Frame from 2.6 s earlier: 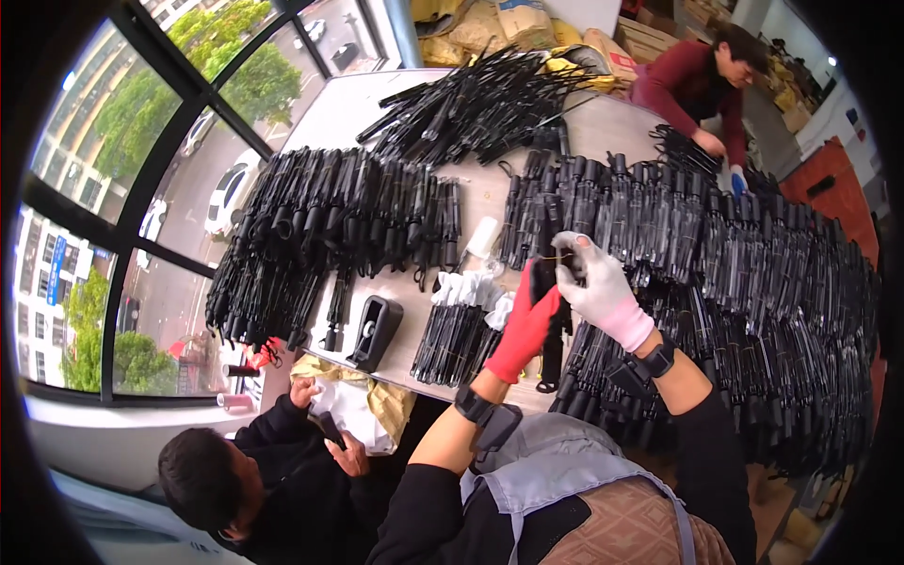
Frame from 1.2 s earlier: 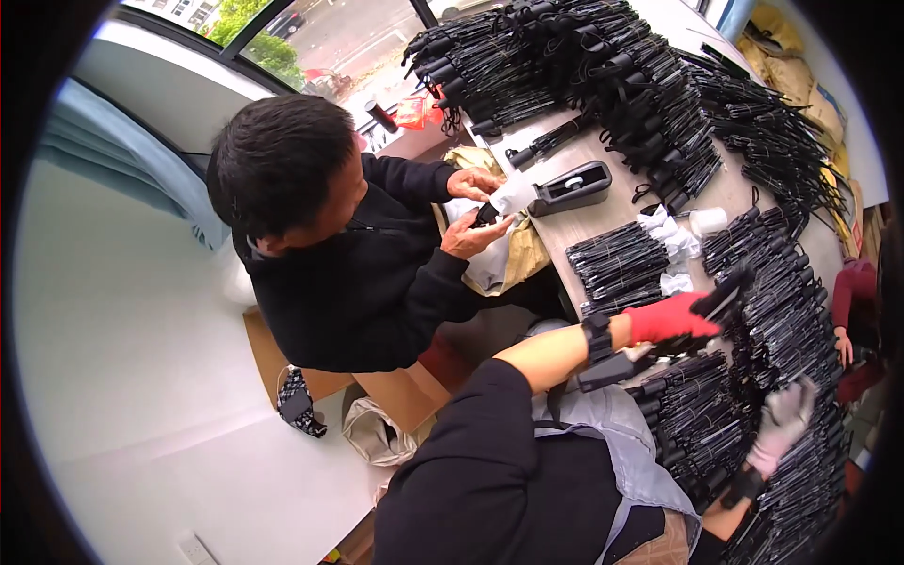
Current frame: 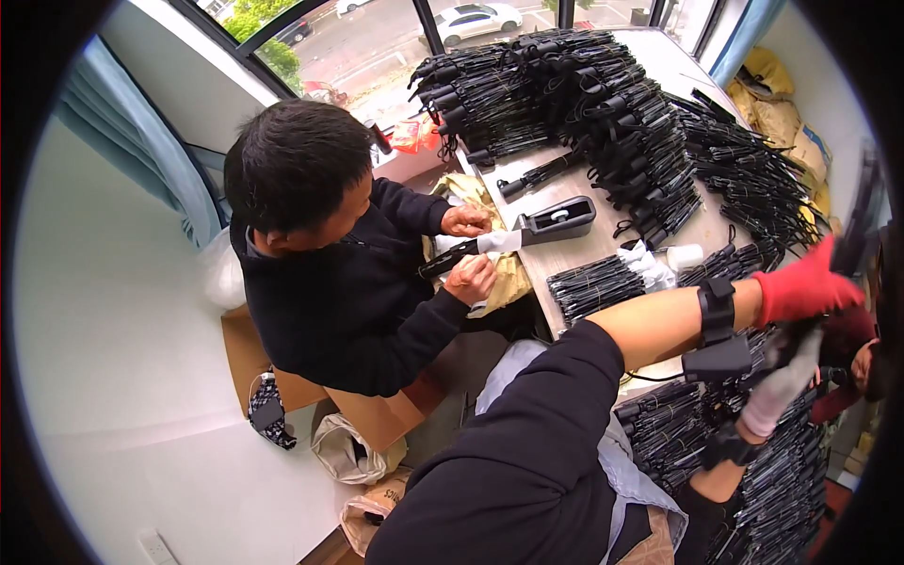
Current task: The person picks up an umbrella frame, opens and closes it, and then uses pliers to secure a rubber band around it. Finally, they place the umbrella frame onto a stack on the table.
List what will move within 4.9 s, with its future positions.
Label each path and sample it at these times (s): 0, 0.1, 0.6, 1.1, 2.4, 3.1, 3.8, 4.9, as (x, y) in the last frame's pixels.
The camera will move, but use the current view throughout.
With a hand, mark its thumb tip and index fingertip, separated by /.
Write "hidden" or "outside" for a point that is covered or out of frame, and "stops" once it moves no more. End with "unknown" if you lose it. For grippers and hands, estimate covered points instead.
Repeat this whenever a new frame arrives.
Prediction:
black folding umbrella frame: (845, 254) (852, 277) (846, 197) (756, 195) (852, 228) (729, 167) (771, 246) (681, 293)
left hand: (850, 284)/(836, 248) (848, 295)/(833, 239) (830, 312)/(817, 264) (757, 129)/(767, 140) (837, 313)/(817, 270) (691, 94)/(743, 112) (792, 250)/(788, 239) (683, 317)/(688, 298)
right hand: (793, 336)/(798, 321) (805, 328)/(825, 313) (793, 329)/(797, 313) (730, 462)/(713, 445) (783, 335)/(793, 322) (714, 451)/(692, 440) (761, 343)/(741, 347) (725, 298)/(737, 269)

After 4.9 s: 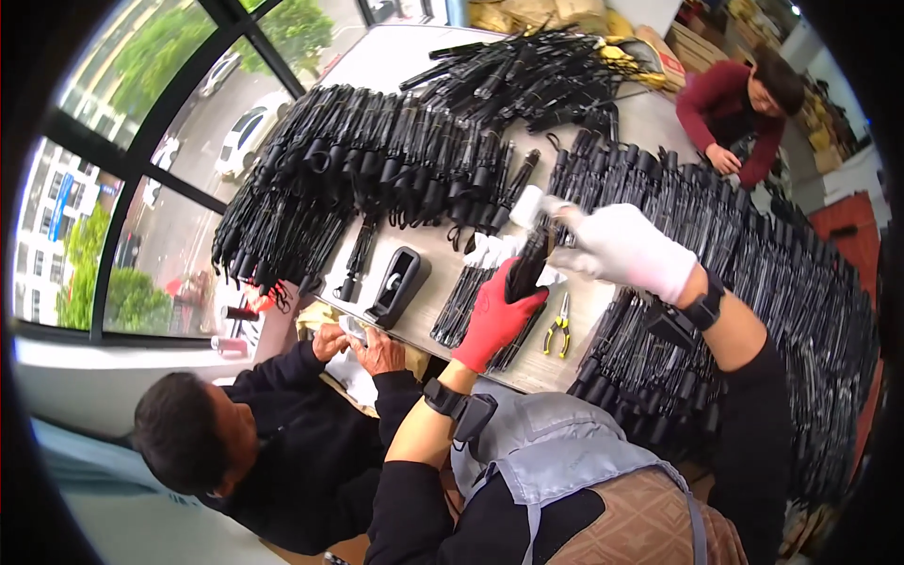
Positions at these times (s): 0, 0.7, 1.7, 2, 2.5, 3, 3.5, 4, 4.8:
black folding umbrella frame: (527, 268) (512, 340) (353, 259) (353, 259) hidden hidden hidden hidden hidden
black folding umbrella frame: hidden hidden hidden hidden (715, 263) (635, 286) (569, 315) (582, 303) (555, 292)
left hand: (542, 293)/(534, 271) (517, 303)/(528, 295) (358, 235)/(343, 212) (485, 285)/(480, 266) (639, 303)/(653, 279) (645, 291)/(626, 276) (593, 314)/(571, 288) (605, 317)/(577, 276) (582, 286)/(594, 266)
right hand: (558, 253)/(552, 212) (549, 289)/(538, 297) (653, 311)/(657, 309) (713, 252)/(728, 256) (724, 272)/(717, 264) (646, 366)/(641, 360) (607, 363)/(608, 360) (613, 310)/(617, 300) (622, 319)/(598, 321)

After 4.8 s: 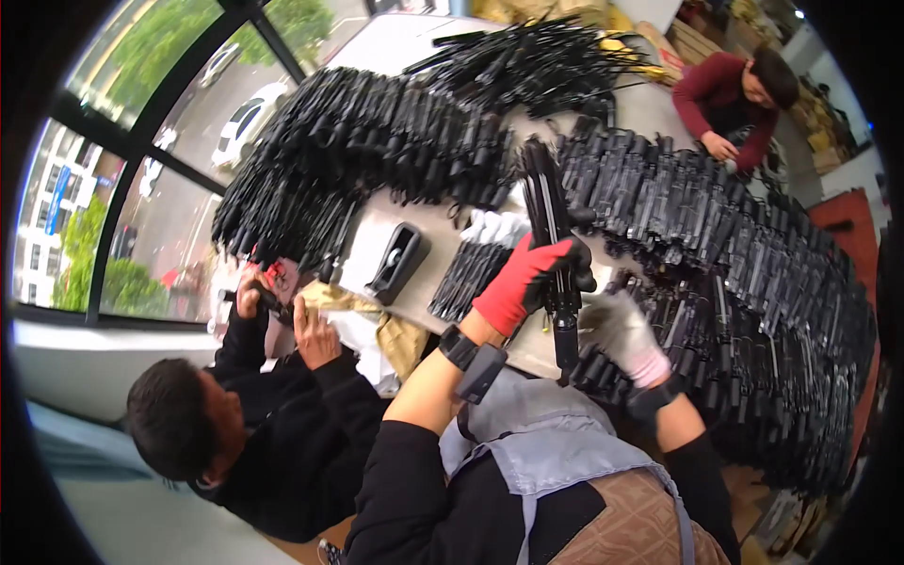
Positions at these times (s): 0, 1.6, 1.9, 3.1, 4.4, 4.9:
black folding umbrella frame: (552, 254) (679, 137) (483, 24) outside (554, 172) (539, 238)
left hand: (578, 246)/(590, 232) (707, 151)/(663, 120) (376, 83)/(418, 73) (666, 146)/(614, 128) (530, 128)/(551, 126) (568, 243)/(570, 224)
right hand: (617, 289)/(594, 291) (692, 194)/(676, 172) (662, 304)/(638, 291) (655, 206)/(651, 191) (614, 240)/(599, 228) (634, 221)/(629, 171)

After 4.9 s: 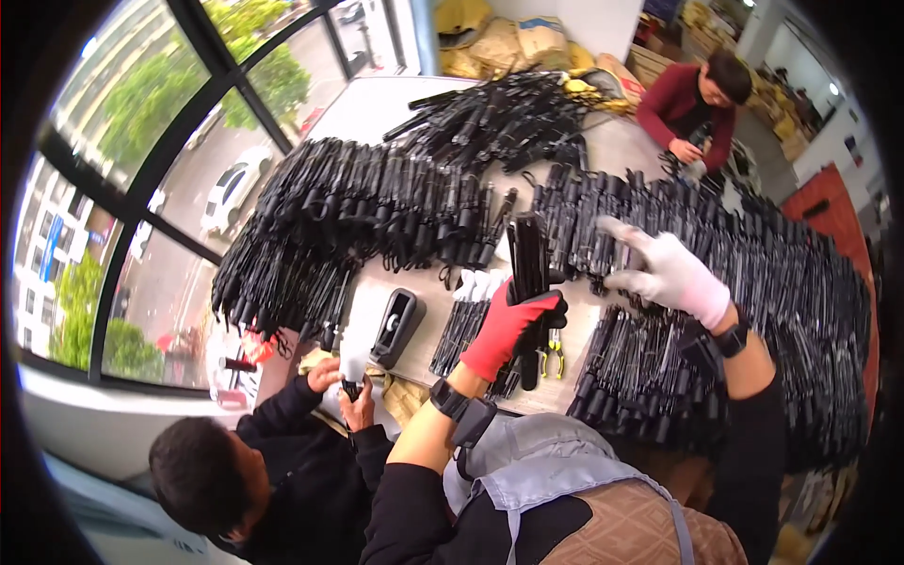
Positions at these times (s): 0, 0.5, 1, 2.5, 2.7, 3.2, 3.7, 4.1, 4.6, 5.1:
black folding umbrella frame: (530, 294) (515, 313) (489, 370) (476, 369) (443, 356) (320, 285) hidden hidden hidden hidden
black folding umbrella frame: hidden hidden hidden hidden hidden hidden (712, 344) (698, 351) (648, 325) (586, 334)
yellow-handled pliers: (554, 350) (554, 350) (557, 350) (594, 313) (570, 338) (561, 349) stops
left hand: (556, 296)/(556, 277) (540, 320)/(535, 305) (497, 352)/(500, 354) (484, 347)/(489, 347) (431, 333)/(447, 329) (355, 292)/(356, 293) (562, 313)/(561, 311) (704, 360)/(706, 367) (643, 375)/(649, 317) (575, 358)/(573, 325)
right hand: (613, 268)/(604, 222) (570, 311)/(564, 311) (557, 362)/(565, 358) (603, 327)/(598, 321) (568, 348)/(576, 337) (653, 362)/(652, 355) (712, 381)/(724, 378) (708, 405)/(718, 404) (650, 357)/(656, 350) (610, 350)/(609, 352)

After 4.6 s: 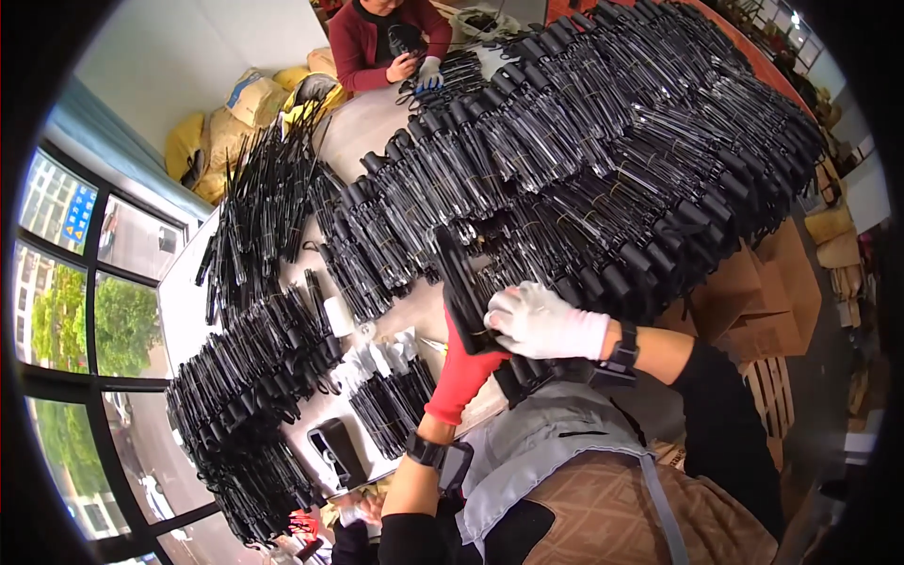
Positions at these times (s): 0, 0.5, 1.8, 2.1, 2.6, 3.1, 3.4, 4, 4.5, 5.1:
black folding umbrella frame: (470, 304) (431, 361) (279, 295) (262, 268) (147, 235) (200, 335) (297, 262) (113, 251) (224, 310) (284, 282)
left hand: (510, 348)/(468, 291) (450, 378)/(424, 353) (287, 289)/(305, 264) (295, 271)/(312, 255) (308, 288)/(314, 281) (144, 325)/(163, 290) (286, 258)/(291, 257) (267, 288)/(277, 289) (166, 392)/(181, 350) (190, 386)/(193, 356)
right hand: (499, 330)/(499, 319) (453, 367)/(457, 366) (376, 339)/(386, 335) (338, 299)/(334, 290) (364, 308)/(355, 299) (517, 333)/(508, 346) (435, 280)/(429, 311) (342, 312)/(330, 302) (505, 359)/(502, 358) (563, 364)/(552, 376)

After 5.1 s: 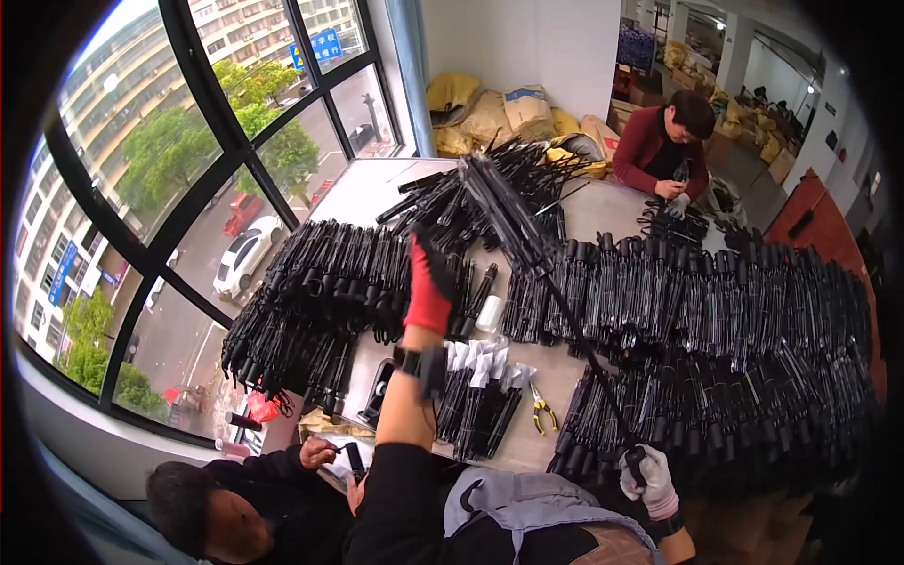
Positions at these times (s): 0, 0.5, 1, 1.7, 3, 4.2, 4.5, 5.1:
black folding umbrella frame: (530, 254) (573, 309) (509, 355) (462, 399) (510, 446) (357, 348) hidden hidden
black folding umbrella frame: hidden hidden hidden hidden hidden (667, 317) (676, 266) (604, 355)
yellow-handled pliers: (541, 408) (541, 408) (541, 408) (540, 404) (569, 387) (557, 390) (557, 390) hidden
left hand: (422, 234)/(439, 223) (549, 258)/(566, 256) (530, 358)/(535, 335) (479, 386)/(476, 382) (533, 448)/(534, 439) (361, 360)/(346, 345) (444, 355)/(445, 333) (615, 369)/(614, 356)
right hand: (645, 456)/(622, 466) (612, 391)/(618, 361) (589, 330)/(575, 309) (535, 405)/(548, 391) (594, 383)/(583, 372) (659, 321)/(671, 322) (668, 290)/(680, 292) (662, 340)/(661, 334)

